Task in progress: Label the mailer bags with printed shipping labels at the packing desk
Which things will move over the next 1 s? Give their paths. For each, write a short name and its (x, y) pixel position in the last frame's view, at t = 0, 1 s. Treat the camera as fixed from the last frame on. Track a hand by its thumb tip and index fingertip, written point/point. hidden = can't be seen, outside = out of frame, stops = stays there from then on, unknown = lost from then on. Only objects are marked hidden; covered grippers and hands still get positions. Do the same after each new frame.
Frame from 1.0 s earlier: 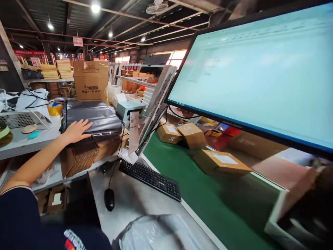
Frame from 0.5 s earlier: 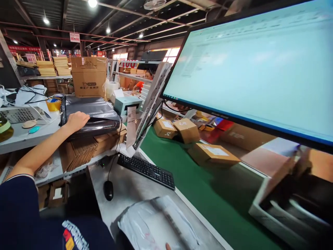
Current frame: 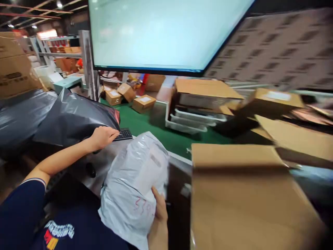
black plastic mailer bag: (77, 119) (117, 165)
white parcel with red handwritten numbers: (136, 187) (143, 227)
left hand: (118, 134)/(118, 135) (146, 152)/(142, 159)
right hand: (150, 184)/(150, 185) (164, 214)/(161, 208)

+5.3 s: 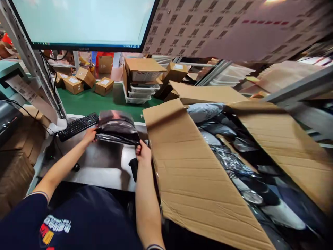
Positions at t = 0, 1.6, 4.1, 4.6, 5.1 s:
black plastic mailer bag: (118, 128) (110, 145) (107, 150) stops
left hand: (95, 132)/(98, 129) (104, 165)/(107, 164) (81, 169)/(81, 168) (106, 168)/(113, 158) (108, 173)/(114, 168)
right hand: (138, 138)/(140, 145) (109, 168)/(107, 166) outside (114, 180)/(112, 178) unknown

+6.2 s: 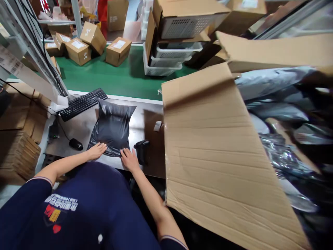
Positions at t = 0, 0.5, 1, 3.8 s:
black plastic mailer bag: (112, 128) (113, 126) (114, 124) (114, 121)
left hand: (101, 153)/(107, 149) (102, 150)/(107, 148) (97, 144)/(102, 142) outside
right hand: (122, 157)/(120, 151) (124, 155)/(121, 153) (125, 145)/(123, 148) unknown

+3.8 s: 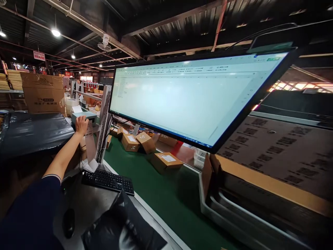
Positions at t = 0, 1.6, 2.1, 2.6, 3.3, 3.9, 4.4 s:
black plastic mailer bag: (124, 228) (124, 228) (124, 228) (119, 237) (119, 235) (122, 230) (117, 231)
white printed shipping label: hidden hidden hidden (89, 125) (101, 166) (114, 211) (124, 236)
left hand: (87, 122)/(89, 123) (87, 122)/(90, 123) (87, 120)/(90, 121) (100, 141)/(100, 137) (92, 122)/(90, 117) (110, 215)/(108, 215) (128, 221)/(127, 223)

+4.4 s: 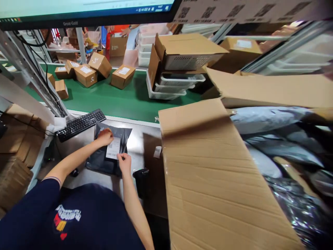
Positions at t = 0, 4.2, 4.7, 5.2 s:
grey taped plastic parcel: (271, 119) hidden (105, 157) (108, 156)
left hand: (112, 139)/(112, 140) (129, 165)/(117, 151) (97, 145)/(97, 146) (91, 183)/(92, 180)

